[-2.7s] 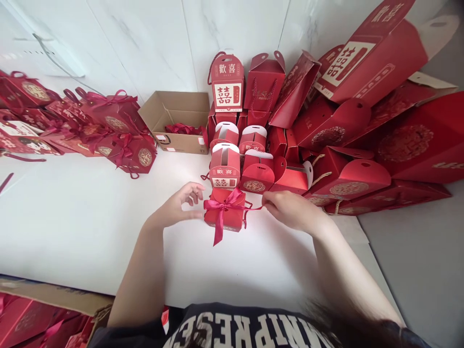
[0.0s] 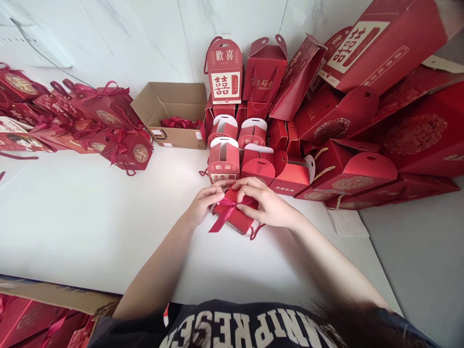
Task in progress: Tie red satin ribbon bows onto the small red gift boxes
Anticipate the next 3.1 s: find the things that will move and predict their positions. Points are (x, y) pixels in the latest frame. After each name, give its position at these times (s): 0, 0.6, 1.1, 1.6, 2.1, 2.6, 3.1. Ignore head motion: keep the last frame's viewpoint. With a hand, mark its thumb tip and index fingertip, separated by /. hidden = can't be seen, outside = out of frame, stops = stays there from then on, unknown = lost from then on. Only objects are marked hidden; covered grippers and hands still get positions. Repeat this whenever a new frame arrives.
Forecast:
left hand: (225, 193)/(218, 205) (217, 192)/(206, 206) (225, 199)/(201, 204) (220, 194)/(205, 208) stops
right hand: (240, 206)/(240, 204) (248, 208)/(255, 223) (249, 208)/(257, 218) (267, 211)/(275, 220) (241, 207)/(245, 207) (239, 206)/(238, 211) (253, 206)/(250, 215)

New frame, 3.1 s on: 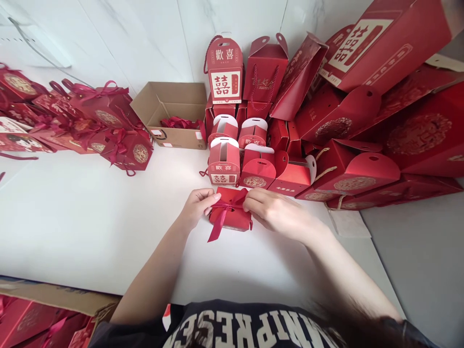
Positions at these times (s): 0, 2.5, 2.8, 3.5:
small red gift box with satin bow and gold emblem: (231, 210) (215, 206) (224, 208) (230, 204)
left hand: (220, 194)/(205, 207) (208, 218)/(203, 175) (216, 219)/(214, 177) (218, 220)/(216, 178)
right hand: (253, 207)/(251, 216) (249, 196)/(232, 181) (242, 189)/(227, 193) unknown

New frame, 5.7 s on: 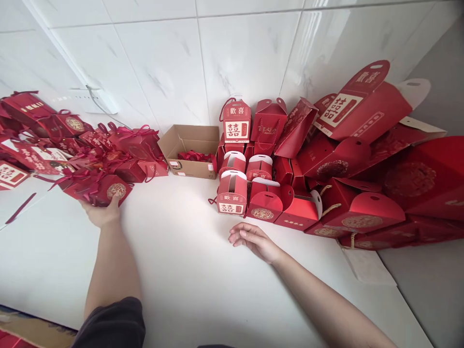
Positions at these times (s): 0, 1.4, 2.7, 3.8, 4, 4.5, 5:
small red gift box with satin bow and gold emblem: (100, 189) (116, 188) stops
long red satin ribbon: hidden (197, 154) (251, 224) (254, 208) (261, 199) (264, 194) (265, 201)
left hand: (125, 193)/(82, 193) (201, 156)/(200, 151) (266, 213)/(270, 223) (261, 197)/(265, 197) (265, 205)/(264, 194) (250, 198)/(250, 205) (236, 219)/(242, 224)
right hand: (241, 232)/(232, 234) (235, 238)/(229, 236) (271, 194)/(272, 180) (299, 184)/(303, 176) (299, 186)/(301, 177) (309, 186)/(309, 176) (317, 186)/(312, 178)

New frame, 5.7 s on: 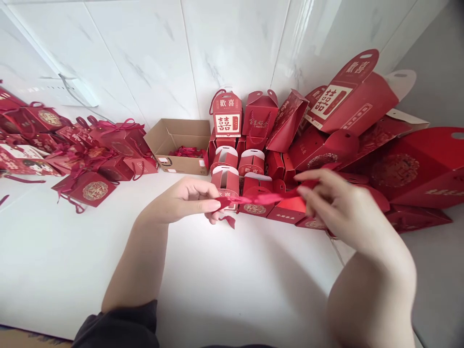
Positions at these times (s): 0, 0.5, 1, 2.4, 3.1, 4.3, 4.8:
long red satin ribbon: (250, 199) (239, 234) (239, 231) (242, 220) (252, 214) (243, 206) (262, 225)
left hand: (223, 206)/(220, 216) (244, 228)/(241, 233) (231, 238)/(223, 237) (218, 255)/(234, 253) (240, 239)/(248, 234) (235, 206)/(243, 202) (245, 243)/(232, 240)
right hand: (302, 196)/(296, 187) (245, 219)/(242, 238) (252, 232)/(255, 238) (262, 209)/(254, 197) (279, 201)/(258, 213) (252, 252)/(243, 262) (259, 202)/(246, 211)

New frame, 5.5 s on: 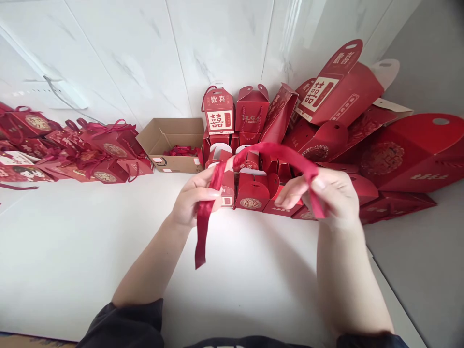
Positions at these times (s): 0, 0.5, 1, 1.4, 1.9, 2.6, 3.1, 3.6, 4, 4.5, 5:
long red satin ribbon: (250, 151) (234, 215) (239, 201) (239, 196) (245, 204) (249, 214) (230, 202) (246, 207) (224, 204) (229, 210) (239, 215)
left hand: (223, 195)/(239, 169) (245, 210)/(246, 225) (244, 210)/(252, 212) (235, 198)/(246, 189) (230, 215)/(235, 219) (230, 236)/(238, 243) (229, 213)/(239, 214) (224, 219)/(215, 226) (207, 198)/(203, 211) (212, 202)/(217, 210) (224, 216)/(226, 229)
right hand: (301, 180)/(284, 195) (244, 206)/(231, 189) (242, 197)/(236, 201) (245, 221)/(242, 228) (253, 207)/(243, 214) (264, 202)/(248, 205) (242, 222)/(236, 223) (251, 181)/(240, 189) (263, 214)/(254, 217) (271, 213)/(255, 203) (260, 223)/(263, 223)

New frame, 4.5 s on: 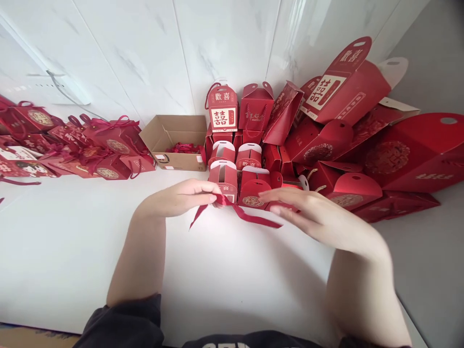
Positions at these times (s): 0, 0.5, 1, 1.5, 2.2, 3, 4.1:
long red satin ribbon: (233, 206) (244, 211) (260, 233) (247, 204) (274, 221) (262, 233) (239, 236)
small red gift box with white double-happiness label: (223, 181) (223, 181) (223, 181) (223, 181) (224, 184) (218, 207) (220, 207)
left hand: (216, 198)/(221, 206) (230, 212)/(231, 225) (217, 211)/(211, 223) (224, 194)/(212, 205) (227, 185)/(227, 179) (222, 193)/(222, 199) (221, 183)/(220, 190)
right hand: (276, 210)/(259, 200) (265, 219)/(268, 219) (327, 238)/(309, 226) (274, 215)/(256, 204) (263, 186)/(258, 187) (237, 196)/(241, 205) (232, 203)/(229, 201)

